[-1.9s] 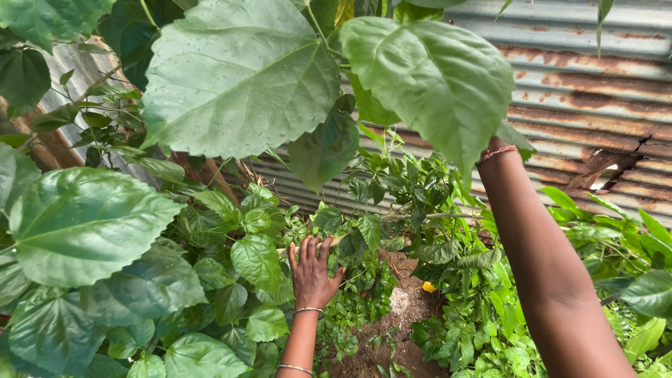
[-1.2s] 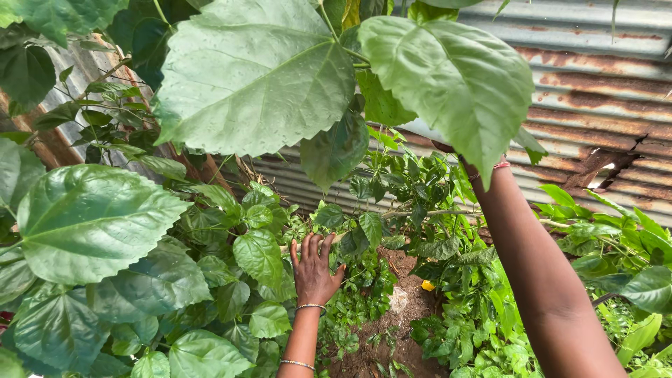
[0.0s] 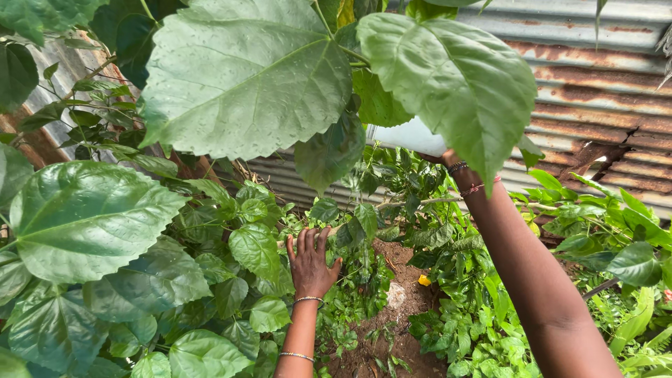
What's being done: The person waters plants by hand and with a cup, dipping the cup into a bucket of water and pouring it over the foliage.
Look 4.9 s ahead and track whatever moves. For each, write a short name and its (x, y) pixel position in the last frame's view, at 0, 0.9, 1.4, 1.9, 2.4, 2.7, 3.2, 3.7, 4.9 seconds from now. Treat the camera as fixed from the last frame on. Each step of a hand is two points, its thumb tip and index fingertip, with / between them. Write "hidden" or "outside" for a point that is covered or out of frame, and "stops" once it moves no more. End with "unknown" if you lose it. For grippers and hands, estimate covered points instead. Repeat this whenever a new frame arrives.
white plastic cup: (407, 133) (407, 147) (406, 152) (402, 157) (406, 161) (405, 162) (412, 160) (428, 161) hidden
right hand: (456, 109)/(444, 95) (453, 127)/(443, 110) (446, 137)/(437, 119) (444, 146)/(427, 140) (439, 150)/(428, 144) (442, 155)/(429, 148) (446, 148)/(442, 142) (479, 150)/(471, 136) (477, 147)/(476, 126)

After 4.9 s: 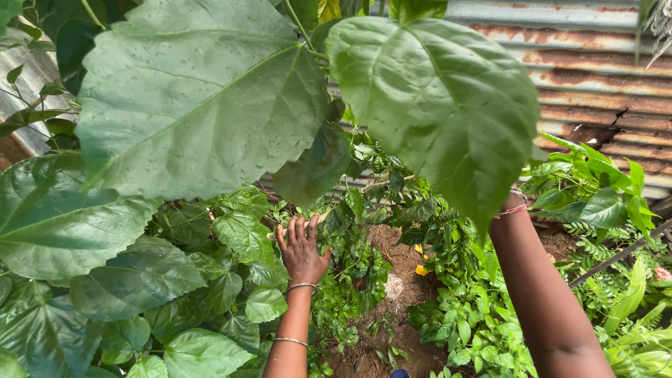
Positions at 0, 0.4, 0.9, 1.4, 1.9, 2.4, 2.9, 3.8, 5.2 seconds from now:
white plastic cup: hidden hidden (490, 137) (480, 141) (506, 134) (463, 130) (477, 129) (502, 128) (512, 141)
right hand: (472, 137)/(473, 114) (481, 130)/(487, 101) (501, 127)/(520, 111) (502, 128)/(527, 111) (510, 128)/(531, 108) (493, 119)/(515, 103) (490, 121)/(499, 108) (502, 117)/(523, 100) (531, 146)/(571, 131)

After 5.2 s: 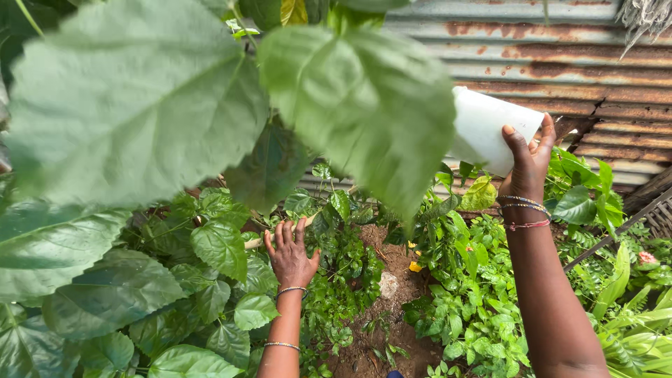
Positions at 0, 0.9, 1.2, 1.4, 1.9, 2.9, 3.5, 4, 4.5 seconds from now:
white plastic cup: (491, 129) (494, 146) (493, 146) (494, 148) (507, 155) (537, 187) (575, 280) (643, 354) outside
leafy hibiscus branch: (311, 220) (308, 217) (307, 218) (307, 218) (305, 218) (298, 223) (298, 232) (297, 240) (285, 249)
left hand: (317, 250)/(302, 217) (315, 249)/(299, 215) (314, 249)/(298, 215) (313, 249)/(298, 216) (312, 249)/(296, 216) (307, 252)/(289, 220) (295, 267)/(275, 240) (313, 260)/(291, 244) (297, 268)/(282, 256)
right hand: (509, 132)/(546, 114) (516, 152)/(555, 128) (512, 152)/(556, 127) (514, 154)/(562, 129) (524, 162)/(574, 140) (550, 203)/(608, 179) (612, 298)/(599, 277) outside outside

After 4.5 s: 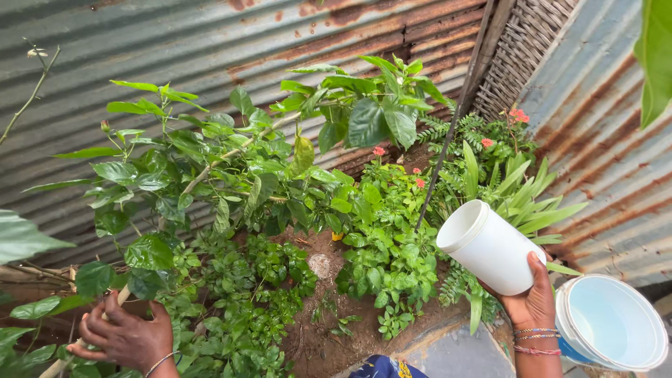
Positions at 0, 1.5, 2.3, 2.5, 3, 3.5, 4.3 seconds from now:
white plastic cup: (490, 248) outside outside outside outside outside outside
left hand: (154, 302)/(121, 300) (332, 274)/(294, 260) outside outside outside outside outside
right hand: (532, 256)/(527, 244) outside outside outside outside outside outside

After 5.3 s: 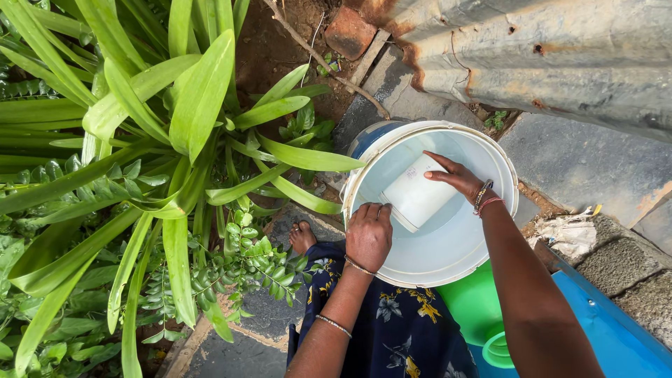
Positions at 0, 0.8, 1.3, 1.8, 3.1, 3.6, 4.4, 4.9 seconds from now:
white plastic cup: (419, 193) (425, 207) (423, 211) (419, 210) (413, 206) (415, 210) (414, 222) (415, 233)
blue and white bucket: (429, 204) (440, 203) (444, 204) (444, 204) (442, 210) (445, 210) (432, 206) (429, 190)
left hand: (386, 221)/(388, 207) (386, 226)/(388, 212) (388, 227)/(390, 213) (388, 228)/(390, 213) (383, 234)/(383, 220) (384, 234)/(385, 220) (403, 237)/(391, 203) (400, 237)/(392, 206)
right hand: (426, 176)/(424, 154) (424, 189)/(420, 171) (418, 193)/(416, 176) (418, 190)/(415, 174) (420, 185)/(417, 171) (427, 185)/(421, 179) (433, 192)/(421, 192) (451, 201)/(429, 198)

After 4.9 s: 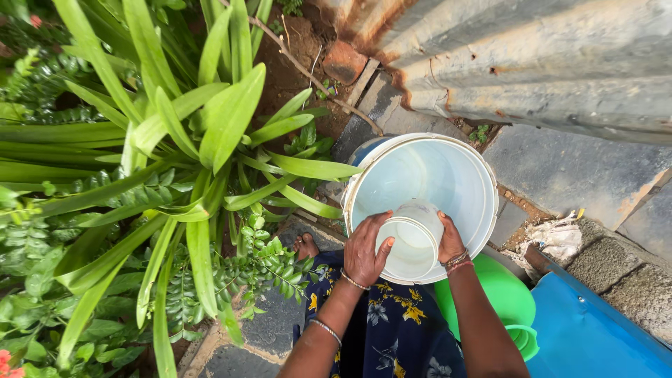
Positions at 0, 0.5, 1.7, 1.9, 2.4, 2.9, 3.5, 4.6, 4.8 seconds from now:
white plastic cup: (410, 242) (415, 231) outside outside outside outside outside outside outside
left hand: (395, 237)/(387, 212) (396, 257)/(365, 192) outside outside unknown
right hand: (440, 212)/(421, 209) (448, 207)/(415, 198) outside outside outside outside outside outside outside

